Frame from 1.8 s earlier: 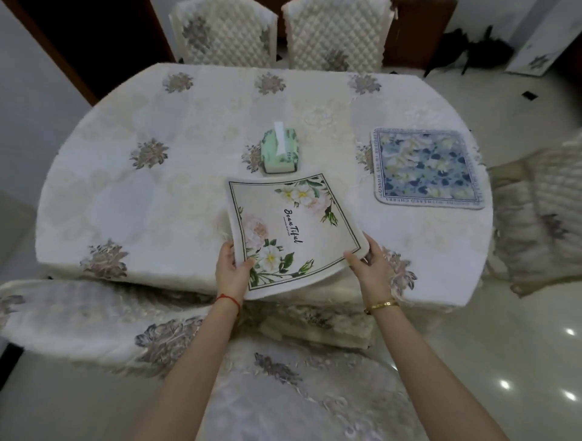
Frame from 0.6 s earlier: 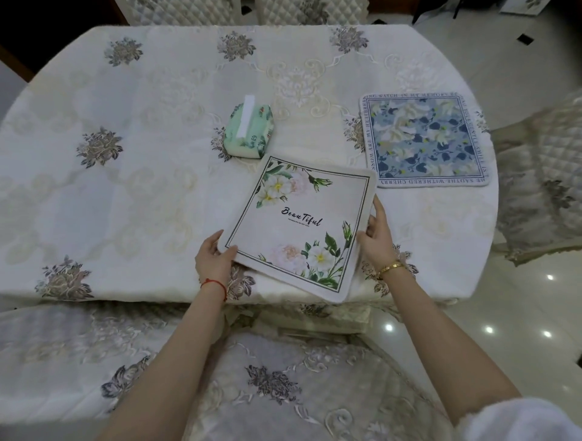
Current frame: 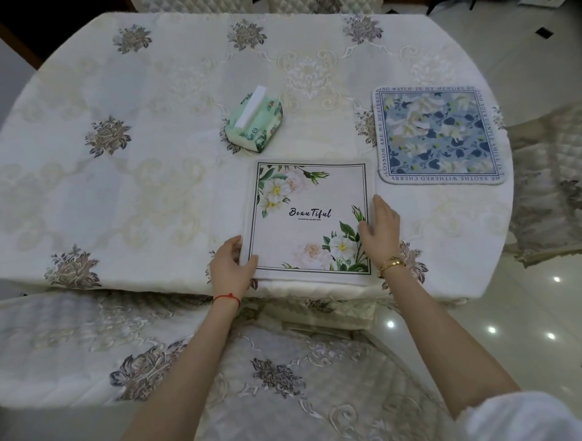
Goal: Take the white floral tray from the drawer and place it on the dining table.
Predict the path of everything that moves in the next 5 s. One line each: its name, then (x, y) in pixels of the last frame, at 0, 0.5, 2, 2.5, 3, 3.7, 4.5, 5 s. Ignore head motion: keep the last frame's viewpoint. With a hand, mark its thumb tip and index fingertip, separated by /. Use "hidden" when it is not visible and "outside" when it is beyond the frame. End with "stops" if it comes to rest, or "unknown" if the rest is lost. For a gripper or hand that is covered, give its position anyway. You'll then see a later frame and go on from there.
left hand: (256, 255)/(241, 238) (285, 187)/(281, 166) (287, 253)/(274, 219) (279, 272)/(264, 239) (281, 217)/(275, 193) (285, 192)/(274, 165) (285, 195)/(277, 166) (271, 218)/(261, 188)
right hand: (365, 221)/(377, 197) (309, 188)/(315, 165) (325, 256)/(340, 223) (337, 274)/(351, 243) (316, 215)/(321, 191) (320, 193)/(334, 168) (322, 194)/(335, 168) (338, 211)/(352, 186)

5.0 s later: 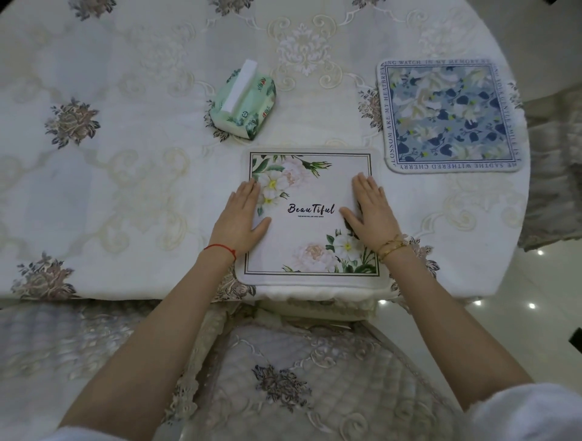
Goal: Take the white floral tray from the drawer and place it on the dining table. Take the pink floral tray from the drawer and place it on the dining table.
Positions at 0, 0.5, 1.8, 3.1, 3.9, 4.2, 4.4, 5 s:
left hand: (268, 215)/(256, 182) (275, 256)/(263, 222) (273, 261)/(253, 222) (273, 212)/(257, 181) (284, 266)/(264, 228) (272, 278)/(254, 239) (267, 292)/(256, 256) (360, 399)/(354, 365)
right hand: (343, 206)/(358, 177) (338, 259)/(350, 225) (348, 260)/(360, 226) (344, 204)/(365, 172) (336, 261)/(357, 225) (360, 276)/(384, 239) (368, 294)/(380, 260) outside/(509, 436)

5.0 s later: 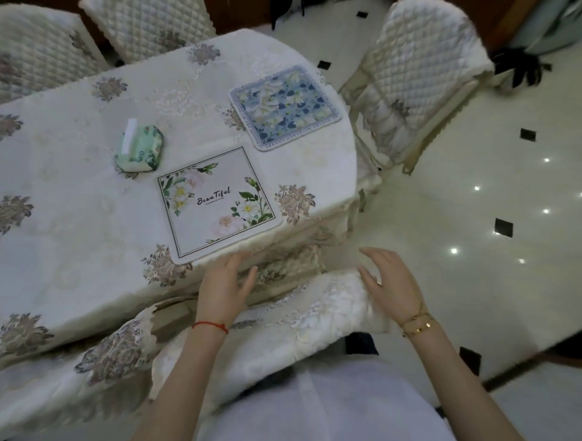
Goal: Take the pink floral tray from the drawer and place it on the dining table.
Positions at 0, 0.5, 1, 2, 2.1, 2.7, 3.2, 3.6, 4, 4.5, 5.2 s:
left hand: (254, 268)/(248, 253) (419, 268)/(411, 255) (519, 223)/(508, 210) (546, 40)/(539, 36) (540, 23)/(533, 21) outside outside outside outside outside outside
right hand: (360, 267)/(361, 253) (538, 307)/(537, 290) outside outside outside outside outside outside outside outside outside

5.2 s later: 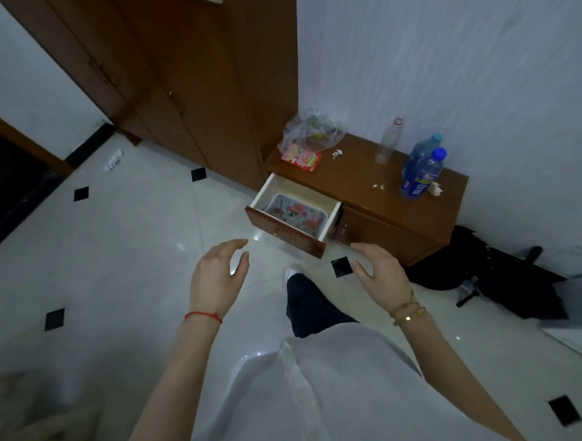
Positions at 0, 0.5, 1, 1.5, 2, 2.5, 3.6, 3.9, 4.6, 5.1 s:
pink floral tray: (296, 216) (296, 216) (296, 216) (296, 216) (290, 216) (290, 217) (284, 228) (282, 232) (285, 216) (280, 178)
left hand: (244, 255)/(245, 244) (250, 156)/(253, 147) (263, 175)/(267, 170) (264, 204)/(264, 202) (260, 215)/(262, 211) (259, 210)/(257, 207) (246, 228)/(247, 218) (245, 229)/(244, 221) (249, 213)/(252, 198) (232, 181)/(234, 165)
right hand: (353, 263)/(353, 248) (327, 186)/(329, 179) (312, 202)/(317, 201) (305, 227)/(309, 227) (304, 232)/(306, 230) (304, 231)/(307, 229) (301, 246)/(310, 246) (296, 250)/(306, 248) (299, 234)/(311, 224) (298, 197)/(309, 182)

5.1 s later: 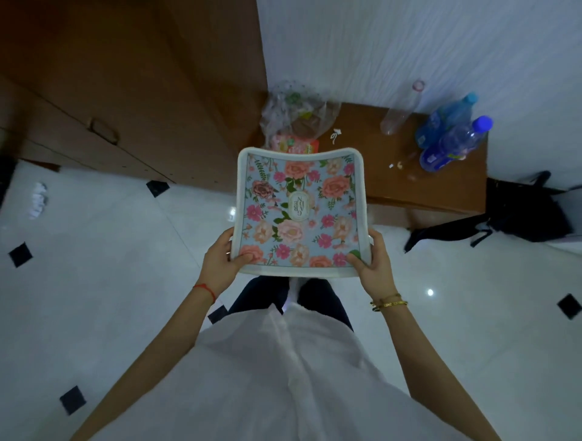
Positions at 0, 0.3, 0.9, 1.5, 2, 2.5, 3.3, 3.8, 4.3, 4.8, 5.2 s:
pink floral tray: (299, 212) (296, 224) (235, 384) outside outside outside outside outside outside outside outside
left hand: (253, 256)/(245, 231) (259, 289)/(242, 264) outside outside outside outside outside outside outside outside outside
right hand: (348, 253)/(358, 230) (359, 257)/(364, 228) (316, 344)/(295, 317) outside outside outside outside outside outside outside outside

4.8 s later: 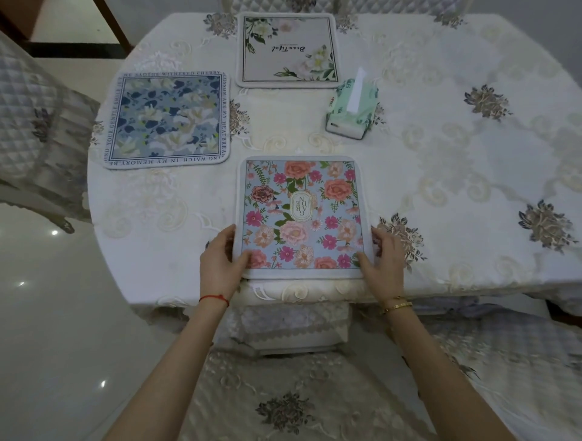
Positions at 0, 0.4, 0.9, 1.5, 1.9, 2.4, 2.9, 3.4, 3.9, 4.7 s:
left hand: (252, 249)/(237, 226) (278, 187)/(271, 162) (281, 182)/(262, 155) (288, 183)/(276, 152) (272, 190)/(256, 161) (269, 217)/(253, 186) (280, 255)/(266, 221) (271, 273)/(259, 237) (273, 271)/(258, 239) (276, 214)/(260, 187)
right hand: (359, 253)/(372, 232) (313, 184)/(322, 163) (327, 186)/(340, 159) (296, 183)/(304, 155) (329, 187)/(344, 160) (325, 216)/(336, 185) (307, 256)/(318, 221) (335, 267)/(347, 235) (344, 271)/(350, 241) (338, 216)/(347, 190)

